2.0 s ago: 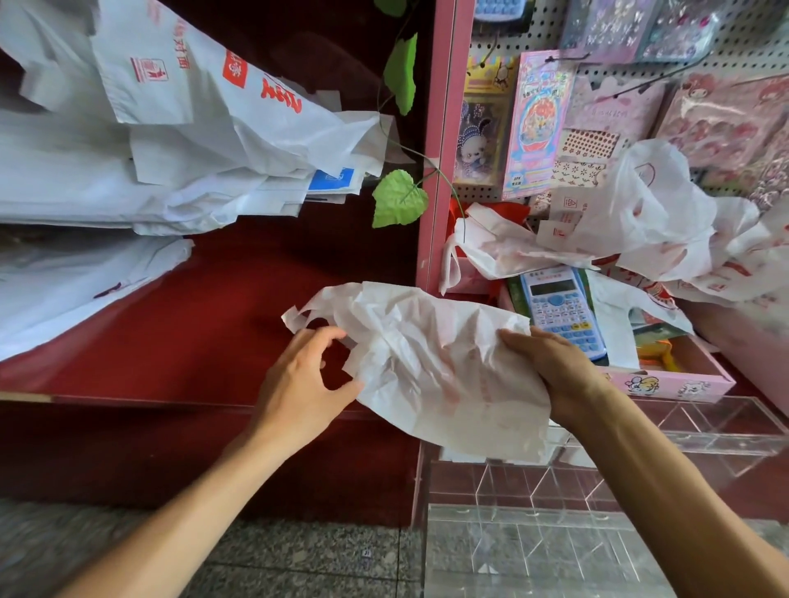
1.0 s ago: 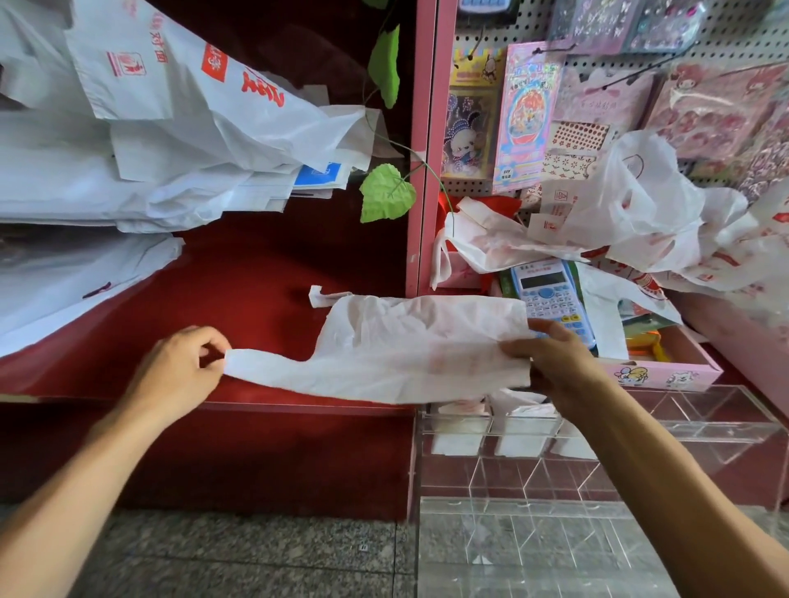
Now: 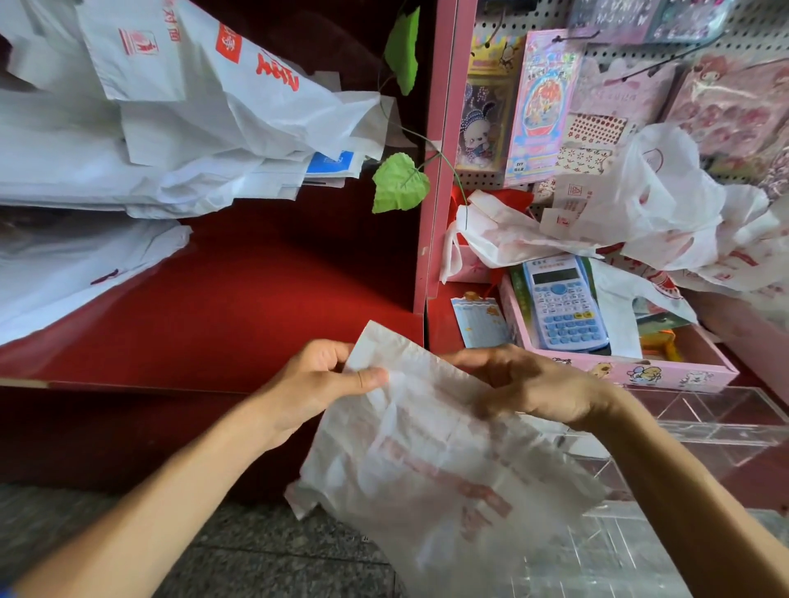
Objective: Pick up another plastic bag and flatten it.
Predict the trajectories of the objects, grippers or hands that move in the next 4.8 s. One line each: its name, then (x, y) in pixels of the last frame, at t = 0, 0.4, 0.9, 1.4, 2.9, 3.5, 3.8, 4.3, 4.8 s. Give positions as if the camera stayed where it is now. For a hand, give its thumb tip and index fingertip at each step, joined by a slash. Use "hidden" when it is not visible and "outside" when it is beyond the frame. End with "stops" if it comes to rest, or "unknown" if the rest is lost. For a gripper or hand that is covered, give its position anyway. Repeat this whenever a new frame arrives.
white plastic bag with red print: (432, 462) (427, 450) (464, 404) (456, 396) (336, 404) (374, 434) (348, 427) (359, 465) (449, 403)
left hand: (392, 384)/(389, 385) (399, 395)/(359, 399) (294, 365)/(285, 367) (268, 347)/(274, 319) (276, 304)/(272, 327) (338, 328)/(347, 339) (326, 325)/(338, 339) (339, 356)/(342, 378) (366, 375)/(375, 381)
right hand: (473, 411)/(424, 378) (442, 343)/(464, 375) (531, 305)/(525, 322) (539, 291)/(530, 311) (453, 385)/(430, 366) (437, 390)/(371, 339) (394, 442)/(349, 359) (398, 361)/(433, 395) (500, 318)/(497, 335)

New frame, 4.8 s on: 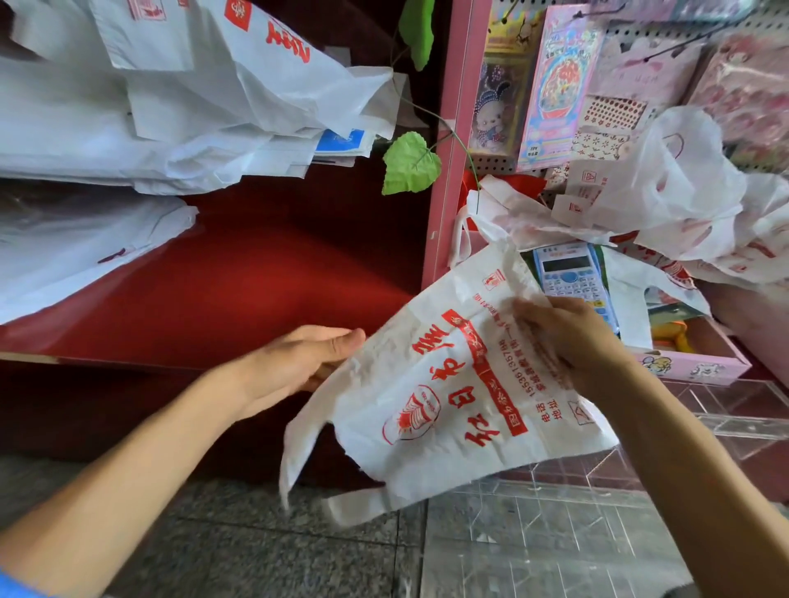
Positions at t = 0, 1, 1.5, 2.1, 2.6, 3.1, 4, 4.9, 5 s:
white plastic bag with red print: (456, 388) (421, 359) (428, 328) (354, 344) (341, 351) (340, 363) (332, 324) (328, 314) (324, 314)
left hand: (374, 358)/(381, 365) (320, 415)/(314, 415) (388, 416)/(398, 372) (279, 344)/(277, 287) (263, 349)/(244, 290) (242, 326)/(225, 296) (371, 425)/(367, 333) (279, 370)/(308, 347) (267, 358)/(286, 349)
right hand: (509, 304)/(506, 321) (488, 287)/(460, 290) (502, 323)/(487, 315) (440, 363)/(427, 366) (429, 371)/(405, 376) (433, 372)/(412, 387) (375, 370)/(357, 370) (383, 347)/(380, 352) (383, 340)/(383, 342)

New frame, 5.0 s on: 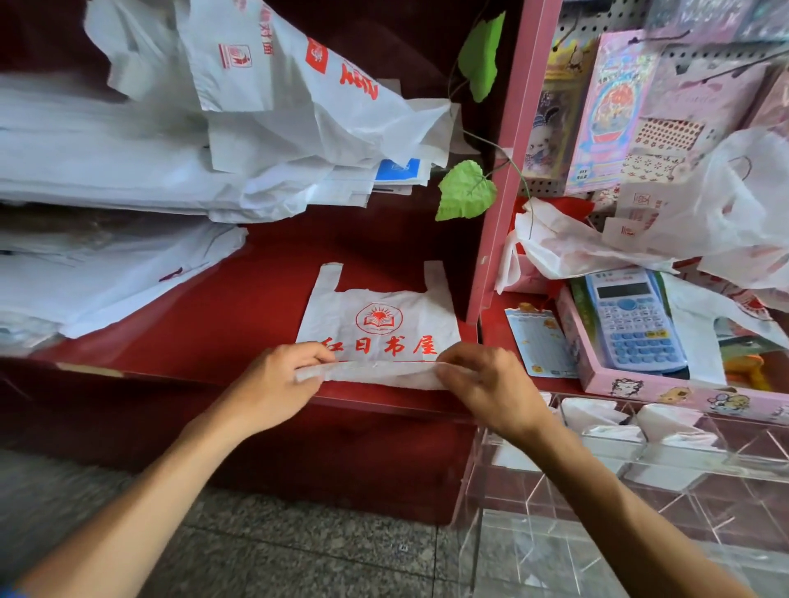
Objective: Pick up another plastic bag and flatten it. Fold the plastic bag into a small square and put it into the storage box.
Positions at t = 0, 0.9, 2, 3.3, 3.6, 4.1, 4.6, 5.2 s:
white plastic bag with red print: (377, 338) (379, 345) (382, 339) (375, 355) (374, 355) stops
left hand: (320, 379)/(340, 372) (306, 364)/(298, 372) (374, 362)/(386, 323) (343, 369)/(329, 331) (343, 372)/(327, 329) (341, 381)/(325, 331) (353, 349)/(358, 324) (338, 368)/(340, 329)
right hand: (437, 366)/(436, 368) (440, 357)/(465, 378) (401, 363)/(394, 330) (412, 365)/(421, 327) (401, 367)/(412, 328) (386, 390)/(385, 344) (385, 368)/(374, 349) (390, 370)/(391, 334)

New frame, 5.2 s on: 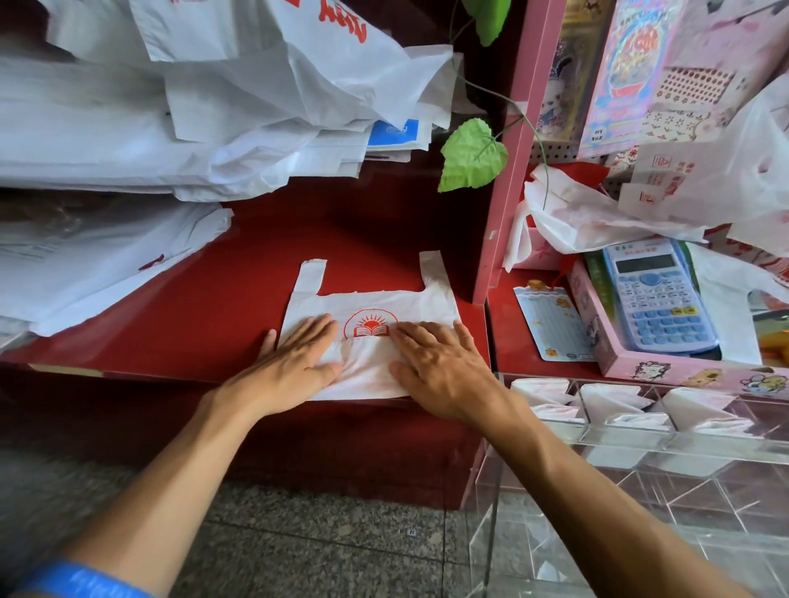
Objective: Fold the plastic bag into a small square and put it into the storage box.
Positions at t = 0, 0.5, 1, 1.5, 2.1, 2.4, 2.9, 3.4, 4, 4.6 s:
white plastic bag with red print: (367, 344) (373, 340) (375, 339) (375, 339) (377, 337) (373, 333) (376, 338) (374, 355) (374, 328) (378, 345)
left hand: (335, 359)/(336, 316) (352, 350)/(343, 304) (370, 356)/(352, 322) (364, 353)/(332, 320) (366, 352)/(328, 322) (368, 357)/(328, 321) (345, 379)/(320, 325) (282, 395)/(301, 354) (281, 358)/(290, 353) (296, 361)/(293, 348)
right hand: (392, 360)/(391, 320) (395, 357)/(402, 317) (393, 357)/(404, 316) (404, 341)/(415, 313) (392, 349)/(410, 304) (366, 368)/(390, 322) (411, 377)/(438, 325) (445, 384)/(442, 344) (453, 367)/(456, 333) (468, 357)/(464, 322)

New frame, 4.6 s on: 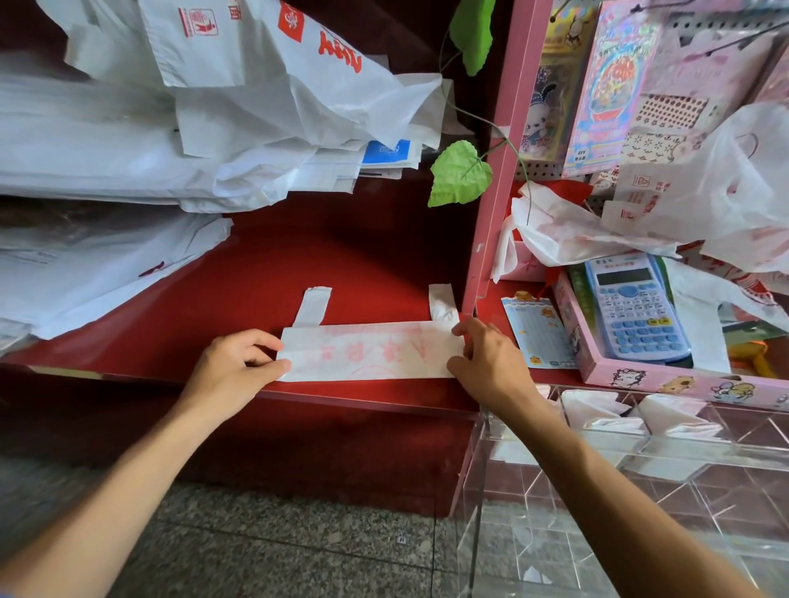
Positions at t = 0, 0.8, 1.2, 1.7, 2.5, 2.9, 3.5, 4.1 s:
white plastic bag with red print: (370, 351) (381, 368) (371, 371) (361, 382) (370, 356) (365, 338) (331, 340) (383, 335)
left hand: (290, 365)/(288, 353) (379, 388)/(381, 346) (310, 406)/(332, 349) (272, 378)/(290, 362) (281, 383)/(294, 363) (271, 332)/(277, 326) (244, 331)/(250, 317) (344, 376)/(355, 359)
right hand: (456, 364)/(452, 330) (409, 383)/(406, 356) (407, 387)/(433, 336) (452, 381)/(442, 387) (458, 385)/(442, 353) (458, 332)/(452, 333) (447, 342)/(464, 303) (386, 408)/(387, 359)

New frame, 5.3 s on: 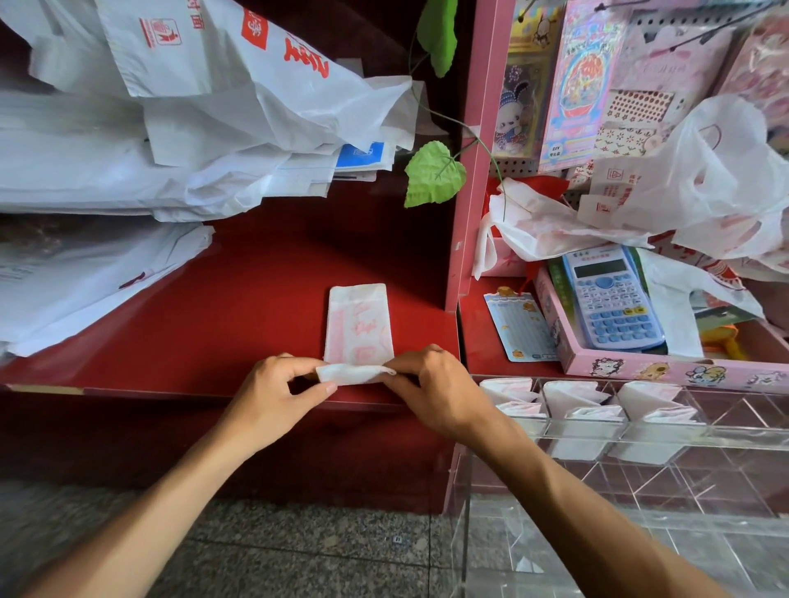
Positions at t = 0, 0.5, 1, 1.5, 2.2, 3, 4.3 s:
white plastic bag with red print: (357, 335) (358, 340) (357, 338) (358, 340) (363, 353) (363, 355) (366, 366)
left hand: (337, 386)/(342, 382) (333, 365)/(331, 374) (330, 360)/(326, 374) (325, 370)/(340, 352) (328, 386)/(333, 382) (350, 412)/(353, 369) (343, 368)/(346, 367)
right hand: (383, 370)/(391, 386) (394, 360)/(415, 377) (389, 348)/(400, 359) (386, 371)/(379, 361) (377, 372)/(399, 390) (376, 400)/(386, 363) (402, 376)/(386, 356)

